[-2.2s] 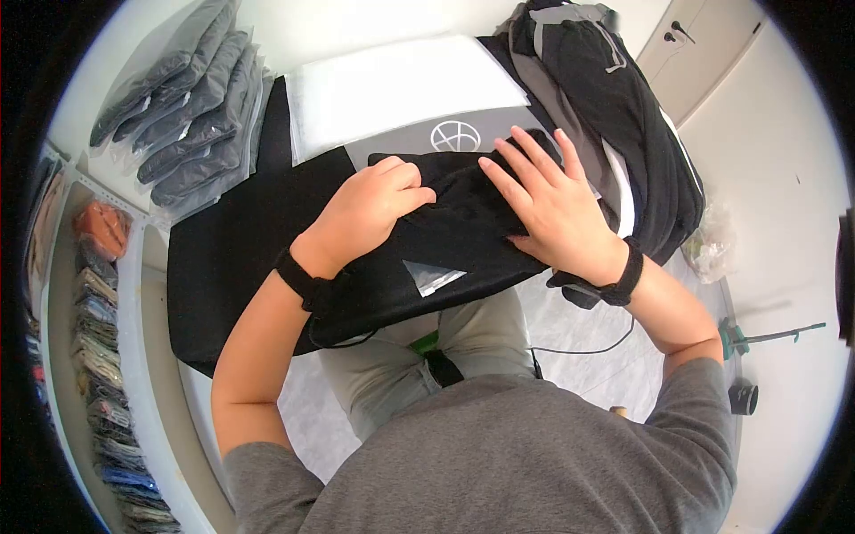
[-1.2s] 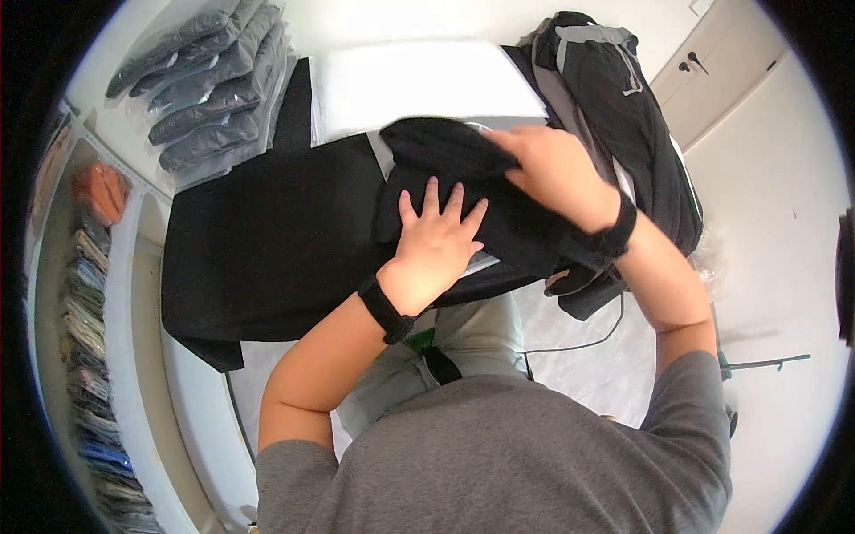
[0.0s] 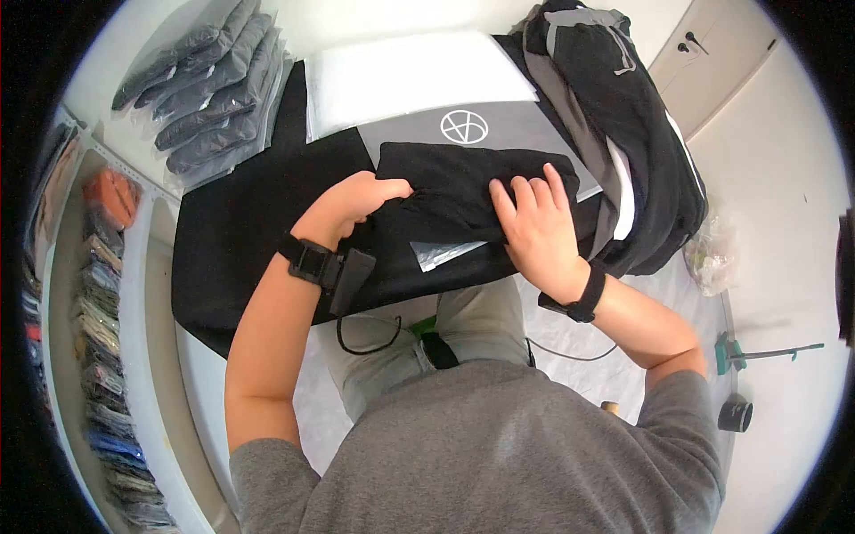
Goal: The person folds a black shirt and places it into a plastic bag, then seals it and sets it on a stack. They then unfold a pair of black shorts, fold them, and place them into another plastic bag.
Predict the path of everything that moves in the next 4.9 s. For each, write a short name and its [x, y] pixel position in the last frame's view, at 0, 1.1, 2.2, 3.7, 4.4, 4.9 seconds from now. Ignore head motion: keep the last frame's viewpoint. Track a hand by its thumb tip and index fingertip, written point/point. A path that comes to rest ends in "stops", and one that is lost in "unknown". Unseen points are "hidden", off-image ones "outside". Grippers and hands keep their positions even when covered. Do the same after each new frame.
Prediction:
black garment: [470, 194] [601, 195] [577, 260] [521, 111] [469, 125] [460, 140]
translucent LARTI zip bag: [465, 140] [465, 140] [495, 143] [551, 113] [489, 129] [485, 145]
left hand: [409, 193]/[378, 201] [492, 179]/[491, 193] [467, 179]/[506, 137] [567, 237]/[603, 213] [520, 259]/[552, 228] [499, 241]/[527, 209]
right hand: [514, 219]/[499, 184] [628, 215]/[618, 172] [599, 293]/[581, 240] [545, 125]/[549, 106] [481, 109]/[490, 101] [471, 99]/[484, 84]

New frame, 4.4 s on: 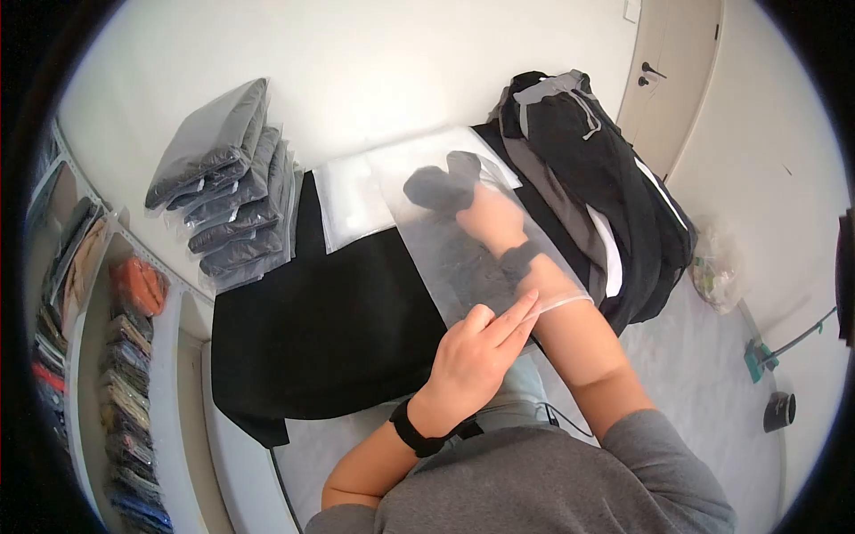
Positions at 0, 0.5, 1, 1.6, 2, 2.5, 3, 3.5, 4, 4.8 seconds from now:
black garment: [461, 227] [456, 240] [458, 239] [446, 243] [446, 244] [442, 248] stops
translucent LARTI zip bag: [474, 234] [474, 247] [469, 254] [456, 255] [456, 258] [451, 261] stops
left hand: [510, 336]/[531, 308] [492, 325]/[510, 297] [468, 338]/[484, 314] [460, 349]/[476, 323] [456, 350]/[469, 325] [454, 354]/[463, 325] [454, 346]/[462, 321] [451, 348]/[460, 321] [449, 348]/[457, 322] [445, 343]/[460, 309]
right hand: [468, 212]/[476, 202] [459, 204]/[469, 186] [395, 279]/[393, 247] [420, 263]/[424, 255] [404, 305]/[396, 272] [413, 289]/[403, 279] [411, 284]/[431, 257] [412, 282]/[424, 261] [441, 268]/[435, 238] [441, 251]/[438, 230]

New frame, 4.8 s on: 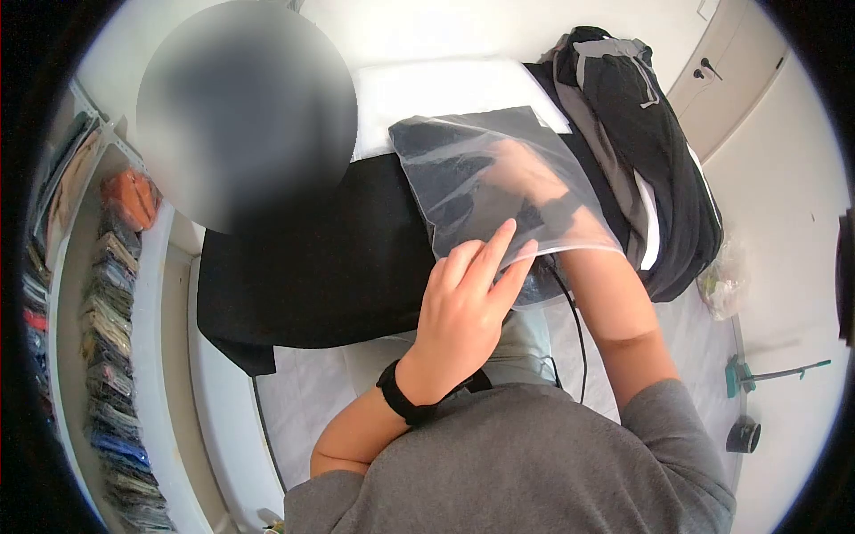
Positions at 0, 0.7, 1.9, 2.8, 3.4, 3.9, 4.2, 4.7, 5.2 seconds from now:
black garment: [488, 180] [491, 176] [503, 175] [495, 167] [576, 194] [575, 198] [557, 195] [542, 198] [534, 170]
translucent LARTI zip bag: [501, 194] [501, 196] [510, 209] [504, 204] [575, 225] [584, 214] [566, 209] [554, 211] [543, 200]
left hand: [498, 285]/[527, 249] [493, 292]/[522, 259] [503, 320]/[520, 281] [506, 331]/[514, 292] [568, 168]/[588, 150] [602, 165]/[626, 146] [549, 185]/[581, 151] [549, 183]/[579, 158] [543, 266]/[581, 241]
right hand: [486, 180]/[484, 156] [431, 243]/[411, 213] [510, 264]/[503, 202] [533, 223]/[560, 184] [618, 192]/[602, 149] [575, 217]/[563, 184] [490, 200]/[480, 183] [464, 159]/[457, 134] [481, 244]/[473, 184]

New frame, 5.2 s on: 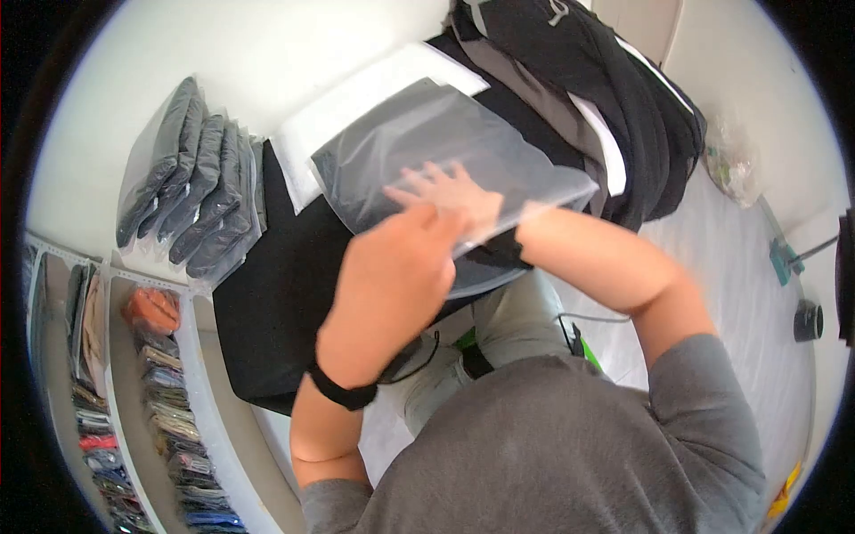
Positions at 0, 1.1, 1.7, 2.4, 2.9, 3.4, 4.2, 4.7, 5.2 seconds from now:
black garment: [417, 158] [402, 173] [411, 186] [404, 201] [382, 177] [340, 124] [381, 198] [379, 193] [380, 204]
translucent LARTI zip bag: [441, 180] [433, 203] [437, 218] [432, 244] [397, 180] [332, 112] [409, 231] [399, 217] [391, 210]
left hand: [436, 256]/[465, 214] [396, 325]/[409, 343] [411, 348]/[416, 364] [363, 340]/[355, 295] [272, 224]/[285, 228] [179, 101]/[193, 93] [345, 322]/[356, 309] [326, 289]/[342, 295] [325, 266]/[337, 294]
right hand: [418, 243]/[389, 191] [571, 196]/[575, 175] [580, 210]/[580, 188] [536, 226]/[515, 204] [501, 94]/[489, 92] outside [519, 202]/[510, 213] [521, 183]/[514, 192] [498, 188]/[504, 166]

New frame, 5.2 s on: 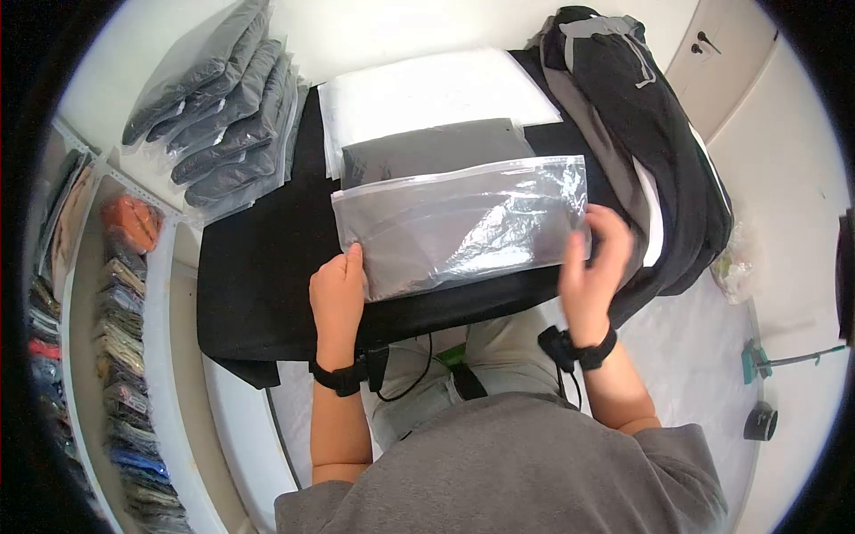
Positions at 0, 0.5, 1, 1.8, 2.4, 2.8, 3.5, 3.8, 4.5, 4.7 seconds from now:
black garment: [448, 203] [442, 202] [443, 197] [443, 201] [442, 204] [441, 193] [439, 184] [440, 192] [431, 199] [433, 198]
translucent LARTI zip bag: [457, 214] [448, 210] [446, 201] [446, 204] [445, 207] [444, 196] [441, 186] [442, 195] [435, 202] [436, 200]
left hand: [356, 245]/[355, 278] [348, 242]/[335, 246] [443, 257]/[431, 202] unknown
right hand: [574, 233]/[588, 214] [463, 244]/[464, 204] [483, 237]/[477, 196] unknown

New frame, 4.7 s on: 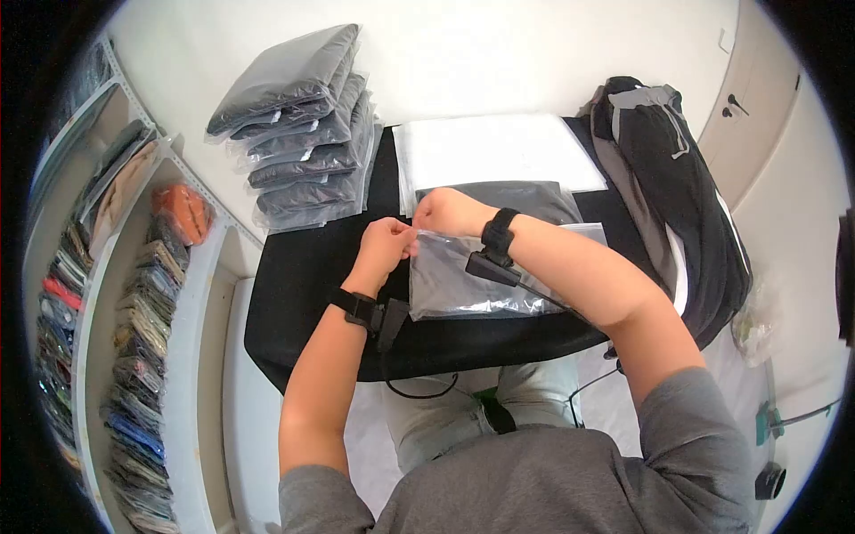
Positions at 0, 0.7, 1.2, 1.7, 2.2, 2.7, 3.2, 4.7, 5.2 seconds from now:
black garment: [497, 247] [499, 246] [505, 243] [505, 249] [505, 245] [505, 247] [506, 246] [504, 276] [500, 278]
translucent LARTI zip bag: [500, 250] [505, 251] [510, 248] [507, 252] [507, 249] [508, 251] [508, 251] [504, 276] [500, 278]
left hand: [415, 229]/[415, 235] [411, 230]/[413, 239] [486, 306]/[487, 257] [485, 307]/[482, 263] [487, 309]/[483, 264] [489, 308]/[483, 262] [440, 341]/[447, 288] [431, 224]/[427, 226] [423, 245]/[418, 252]
right hand: [417, 224]/[422, 227] [524, 222]/[527, 223] [530, 293]/[527, 259] [537, 291]/[532, 256] [514, 237]/[518, 231] [588, 230]/[590, 231] [595, 315]/[587, 278] [564, 206]/[558, 212] [570, 240]/[573, 246]

